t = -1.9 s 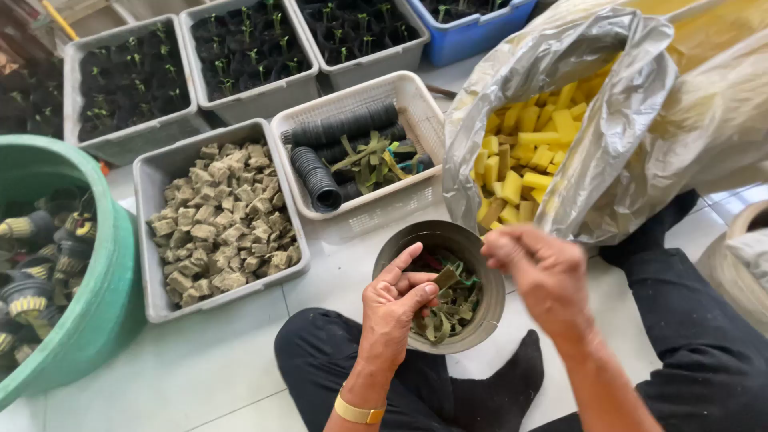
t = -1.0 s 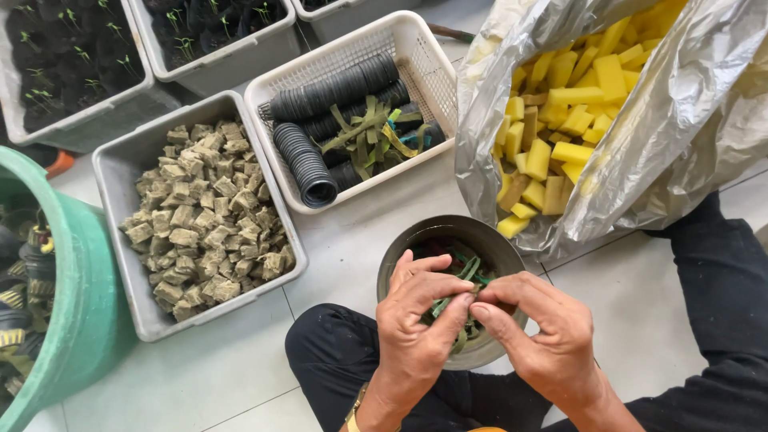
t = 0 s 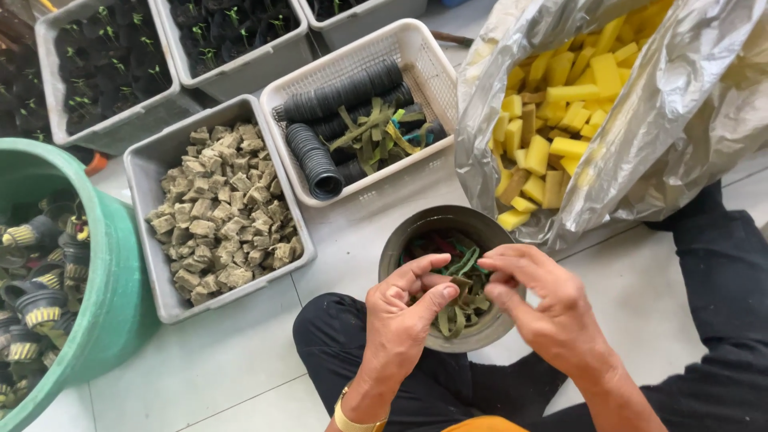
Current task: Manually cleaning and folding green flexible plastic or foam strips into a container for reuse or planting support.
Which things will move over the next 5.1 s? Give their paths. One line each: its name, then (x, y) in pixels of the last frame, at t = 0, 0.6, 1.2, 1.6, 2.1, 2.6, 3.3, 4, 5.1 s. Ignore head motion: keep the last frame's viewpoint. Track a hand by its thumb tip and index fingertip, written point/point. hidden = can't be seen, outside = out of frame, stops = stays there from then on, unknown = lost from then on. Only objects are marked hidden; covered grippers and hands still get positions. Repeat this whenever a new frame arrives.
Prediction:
olive green fabric strip: (457, 286) (454, 289) (464, 287) (472, 289) (477, 267) (465, 276) (441, 292) (464, 326) (440, 307)
left hand: (451, 289)/(448, 259) (450, 292)/(448, 270) (458, 304)/(453, 259) (461, 300)/(455, 257) (466, 287)/(467, 254) (461, 289)/(460, 282) (431, 296)/(431, 282) (460, 319)/(461, 302) (414, 332)/(421, 329)
right hand: (490, 288)/(484, 266) (511, 284)/(505, 287) (500, 267)/(499, 265) (497, 276)/(492, 273) (483, 277)/(484, 269) (490, 271)/(482, 268) (497, 252)/(492, 252) (471, 270)/(463, 267) (489, 253)/(463, 263)

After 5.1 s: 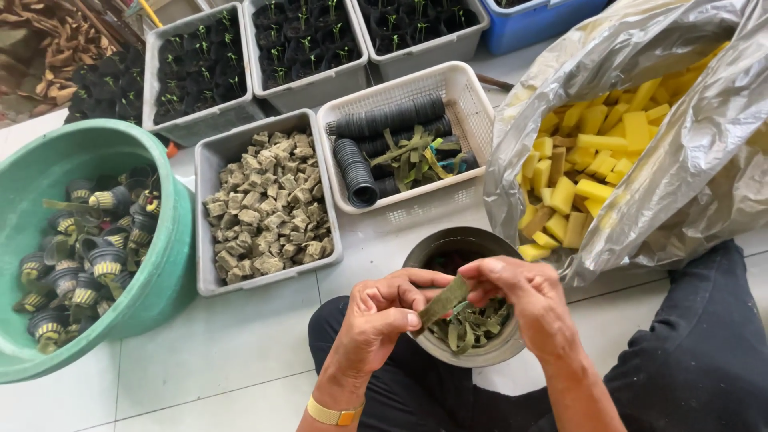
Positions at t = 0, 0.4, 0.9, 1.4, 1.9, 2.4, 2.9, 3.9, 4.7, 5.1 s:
olive green fabric strip: (442, 304) (454, 301) (410, 195) hidden hidden hidden hidden hidden hidden hidden
pale green fabric strip: hidden hidden (471, 299) (471, 299) (459, 284) (466, 317) (478, 304) (470, 284) (479, 302) (461, 306)
left hand: (414, 318)/(420, 317) (429, 315)/(437, 311) (407, 198)/(413, 191) (460, 301)/(462, 292) (450, 302)/(447, 297) (461, 307)/(465, 308) (461, 300)/(467, 299) (452, 298)/(461, 297) (467, 288)/(483, 276) (463, 286)/(472, 287)
right hand: (493, 265)/(469, 272) (485, 266)/(478, 275) (533, 259)/(523, 262) (520, 281)/(516, 271) (499, 293)/(496, 294) (490, 283)/(465, 292) (472, 291)/(464, 286) (474, 300)/(461, 276) (476, 296)/(468, 311) (497, 287)/(489, 270)

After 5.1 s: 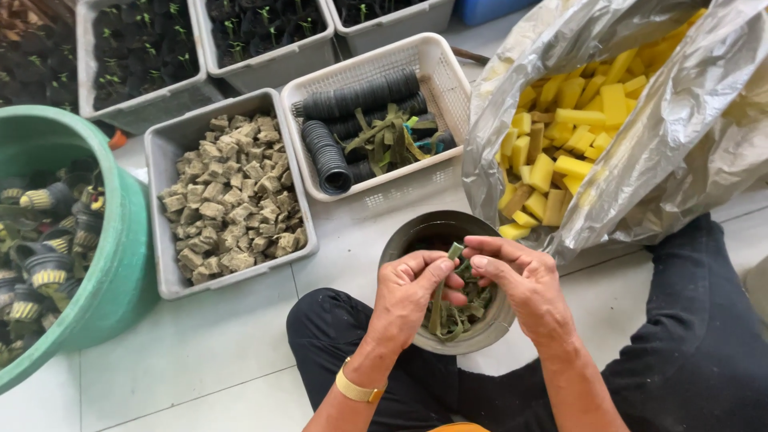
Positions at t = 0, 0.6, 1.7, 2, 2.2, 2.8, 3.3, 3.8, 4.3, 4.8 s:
pale green fabric strip: (443, 282) (416, 291) (455, 282) (391, 200) (378, 154) hidden hidden hidden hidden hidden
pair of light green fabric strips: hidden hidden hidden (423, 280) (423, 280) (460, 246) (473, 229) (451, 227) (479, 280) (446, 283)
left hand: (443, 260)/(453, 260) (414, 281)/(418, 272) (453, 284)/(459, 283) (389, 199)/(390, 196) (369, 165)/(370, 161) (445, 261)/(450, 256) (456, 254)/(452, 255) (438, 232)/(437, 232) (439, 253)/(451, 255) (420, 255)/(433, 265)
right hand: (479, 259)/(470, 242) (462, 258)/(458, 255) (483, 243)/(481, 228) (525, 230)/(524, 220) (522, 238)/(520, 227) (517, 235)/(515, 229) (500, 245)/(498, 241) (456, 256)/(443, 256) (479, 253)/(467, 228) (462, 268)/(472, 264)

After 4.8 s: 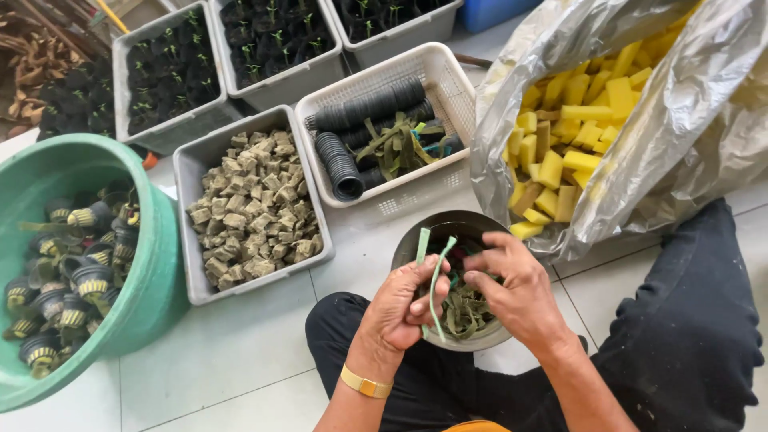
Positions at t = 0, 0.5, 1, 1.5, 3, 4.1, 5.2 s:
pair of light green fabric strips: (431, 274) (435, 283) (437, 287) (443, 295) (396, 179) (419, 149) (419, 149)
light green fabric strip: hidden hidden hidden hidden hidden (462, 306) (521, 287)
left hand: (430, 259)/(442, 268) (450, 290)/(460, 283) (453, 294)/(468, 278) (447, 295)/(465, 283) (394, 199)/(398, 182) (452, 291)/(453, 287) (494, 324)/(480, 321)
right hand: (471, 271)/(481, 267) (468, 276)/(461, 277) (464, 277)/(464, 270) (465, 285)/(455, 275) (540, 235)/(538, 229) (548, 280)/(553, 281) (564, 249)/(559, 242)

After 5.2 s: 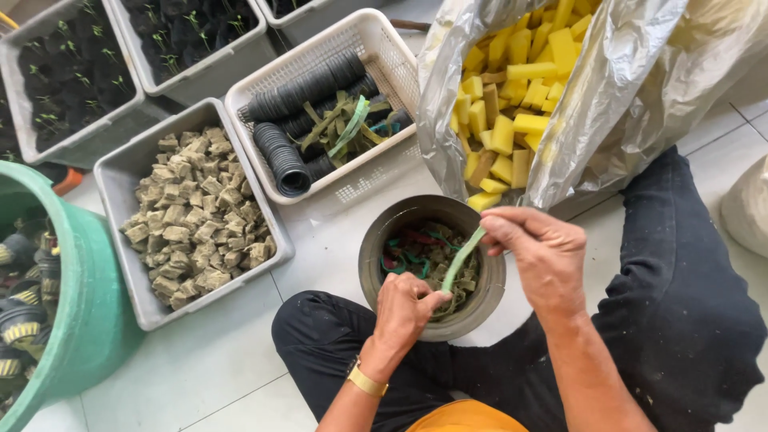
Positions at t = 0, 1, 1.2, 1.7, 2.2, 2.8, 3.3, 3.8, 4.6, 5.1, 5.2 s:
light green fabric strip: (461, 258) (423, 243) (417, 270) (423, 237) (444, 260) (366, 230) (351, 131) stops
dark teal fabric strip: (394, 264) (394, 264) (394, 264) (394, 264) (394, 264) (394, 264) (394, 264) (424, 254) (425, 244) (417, 246) (405, 247)
left hand: (444, 296)/(431, 295) (425, 249)/(428, 249) (413, 234)/(417, 231) (420, 239)/(429, 235) (440, 276)/(448, 269) (366, 243)/(370, 232) (412, 281)/(407, 280) (415, 257)/(415, 259) (421, 265)/(420, 248) (399, 241)/(407, 236) (378, 235)/(389, 230)
right hand: (494, 216)/(489, 209) (431, 293)/(427, 284) (432, 304)/(427, 294) (436, 284)/(432, 272) (456, 238)/(451, 230) (482, 221)/(476, 223) (450, 249)/(451, 245) (449, 248)/(451, 245) (437, 249)/(427, 239) (439, 242)/(433, 240) (457, 230)/(449, 229)

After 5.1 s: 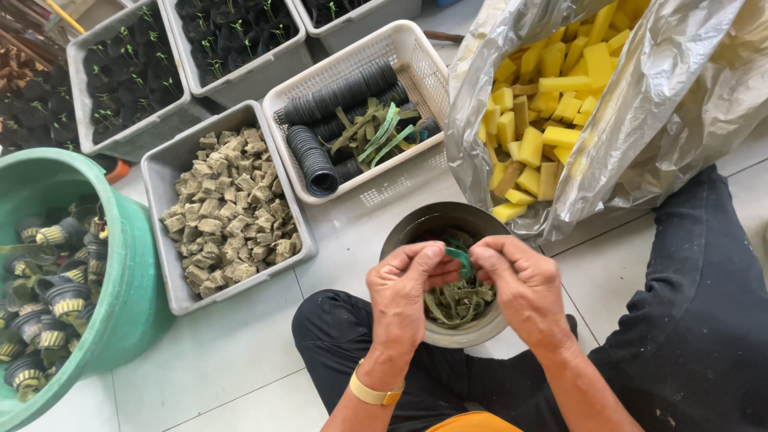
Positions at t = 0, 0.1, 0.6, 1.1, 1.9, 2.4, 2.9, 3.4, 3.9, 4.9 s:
dark teal fabric strip: (458, 257) (447, 256) (477, 266) (489, 257) (490, 261) (490, 278) (485, 270) (479, 276) (496, 306) (481, 256)
left hand: (437, 250)/(445, 246) (417, 243)/(428, 239) (446, 270)/(449, 257) (445, 277)/(454, 273) (466, 287)/(467, 284) (463, 288)/(468, 291) (459, 278)/(451, 265) (467, 289)/(464, 287) (460, 314)/(461, 318) (463, 267)/(469, 254)
right hand: (477, 254)/(471, 252) (496, 244)/(487, 243) (495, 261)/(493, 248) (480, 276)/(488, 265) (478, 286)/(485, 274) (493, 282)/(487, 286) (495, 288)/(492, 274) (488, 298)/(484, 284) (494, 316)/(487, 313) (488, 269)/(477, 263)

